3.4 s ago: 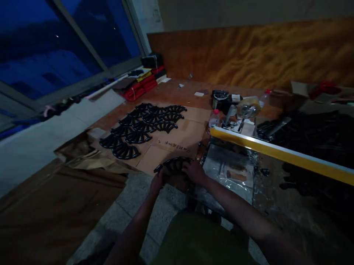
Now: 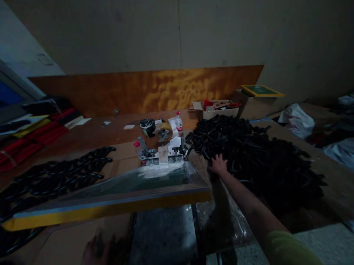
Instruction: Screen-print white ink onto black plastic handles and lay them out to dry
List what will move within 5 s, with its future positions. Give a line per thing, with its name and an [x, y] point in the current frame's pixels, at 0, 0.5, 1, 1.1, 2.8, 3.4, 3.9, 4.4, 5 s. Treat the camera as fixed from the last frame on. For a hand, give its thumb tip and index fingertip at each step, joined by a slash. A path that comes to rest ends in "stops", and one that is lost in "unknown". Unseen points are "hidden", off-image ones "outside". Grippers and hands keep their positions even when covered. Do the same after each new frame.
aluminium screen-printing frame with yellow edge: [138, 190] [138, 190] [138, 190] [138, 190] hidden [155, 223] [152, 228] [144, 194] [141, 187]
small wooden squeegee: [163, 155] [163, 155] [163, 155] [163, 155] [160, 171] [152, 213] [149, 204] [149, 166] [149, 166]
curved black plastic handle: hidden [214, 180] [213, 176] [212, 176] hidden hidden hidden [169, 193] [107, 221]
right hand: [210, 167]/[212, 160] [214, 194]/[211, 185] [213, 182]/[210, 182] [211, 181]/[209, 177] [167, 176]/[164, 174] [168, 209]/[163, 209] [165, 198]/[159, 196] [189, 173]/[188, 170] [207, 185]/[206, 180]

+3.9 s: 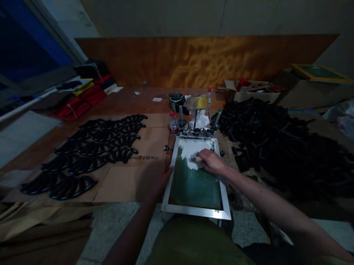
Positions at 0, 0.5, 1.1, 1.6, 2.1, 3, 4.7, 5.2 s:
aluminium screen-printing frame with yellow edge: [196, 176] [207, 145] [205, 139] [205, 139] [199, 172] [195, 175] [201, 141] [201, 141]
small wooden squeegee: [197, 158] [200, 128] [200, 128] [200, 128] [200, 128] [192, 160] [200, 128] [200, 128]
curved black plastic handle: hidden [199, 160] [151, 168] [149, 178] stops
curved black plastic handle: hidden hidden [242, 154] [206, 159] hidden hidden hidden [141, 184]
curved black plastic handle: hidden hidden hidden hidden hidden hidden [231, 153] [210, 155]
left hand: [174, 166]/[174, 162] [162, 134]/[169, 135] [161, 175]/[160, 178] [157, 148]/[159, 156] [166, 157]/[172, 158] [172, 169]/[172, 164] unknown
right hand: [200, 161]/[195, 158] [220, 147]/[219, 144] [234, 160]/[233, 157] [209, 161]/[204, 158] [223, 153]/[218, 148] [200, 164]/[196, 163] [226, 163]/[225, 157] [213, 159]/[208, 153]

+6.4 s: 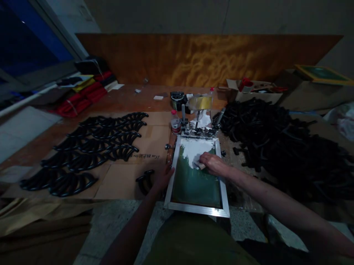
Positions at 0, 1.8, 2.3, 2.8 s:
aluminium screen-printing frame with yellow edge: [197, 174] [214, 139] [214, 139] [201, 167]
small wooden squeegee: [200, 163] [201, 127] stops
curved black plastic handle: hidden [245, 177] [200, 158] hidden
right hand: [206, 164]/[200, 163] [246, 173]/[247, 177] [205, 162]/[200, 158] [225, 148]/[222, 143]

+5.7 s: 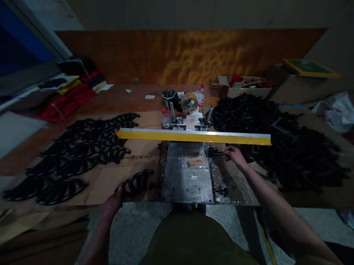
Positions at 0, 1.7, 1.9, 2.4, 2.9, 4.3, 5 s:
aluminium screen-printing frame with yellow edge: [192, 136] hidden [189, 173] [191, 166] [198, 136] stops
small wooden squeegee: [190, 122] [186, 160] [183, 158] [183, 123] stops
curved black plastic handle: [217, 153] hidden hidden hidden [191, 156] [111, 195] [114, 190]
right hand: [222, 149]/[223, 151] [198, 161]/[192, 161] [195, 160]/[190, 160] [205, 128]/[203, 123] [196, 159]/[194, 157] unknown

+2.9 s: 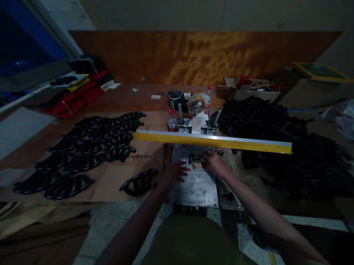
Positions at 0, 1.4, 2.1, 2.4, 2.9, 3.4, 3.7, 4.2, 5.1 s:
aluminium screen-printing frame with yellow edge: [206, 141] [206, 141] [206, 141] [200, 156] [194, 174] [194, 174] [194, 174] [195, 175] [206, 136]
small wooden squeegee: [196, 125] [196, 125] [196, 125] [196, 125] [194, 138] [192, 161] [192, 157] [196, 133] [198, 124]
curved black plastic handle: [196, 158] [116, 193] [119, 189] stops
curved black plastic handle: hidden hidden [193, 159] [193, 160] hidden hidden hidden hidden [147, 178]
left hand: [179, 159]/[184, 162] [125, 187]/[126, 197] [151, 152]/[152, 157] unknown

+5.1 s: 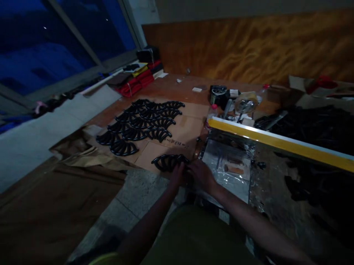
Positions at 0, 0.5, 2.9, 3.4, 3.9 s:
aluminium screen-printing frame with yellow edge: [263, 138] [263, 138] [263, 138] [263, 138] [245, 167]
curved black plastic handle: [180, 160] [174, 161] [163, 147] stops
curved black plastic handle: [174, 161] [166, 162] [158, 147] stops
curved black plastic handle: [168, 162] [159, 163] [154, 147] stops
curved black plastic handle: [162, 163] [153, 164] [151, 147] stops
curved black plastic handle: [157, 163] [146, 165] [147, 147] stops
curved black plastic handle: [187, 164] [180, 159] [168, 147] stops
curved black plastic handle: hidden hidden [287, 184] [233, 162] hidden
left hand: [182, 163]/[184, 165] [152, 169]/[152, 169] [185, 161]/[181, 161] [193, 142]/[191, 143] [204, 135]/[210, 142]
right hand: [189, 171]/[187, 169] [170, 169]/[172, 165] [289, 188]/[287, 186] [242, 169]/[235, 162] [269, 159]/[263, 153]

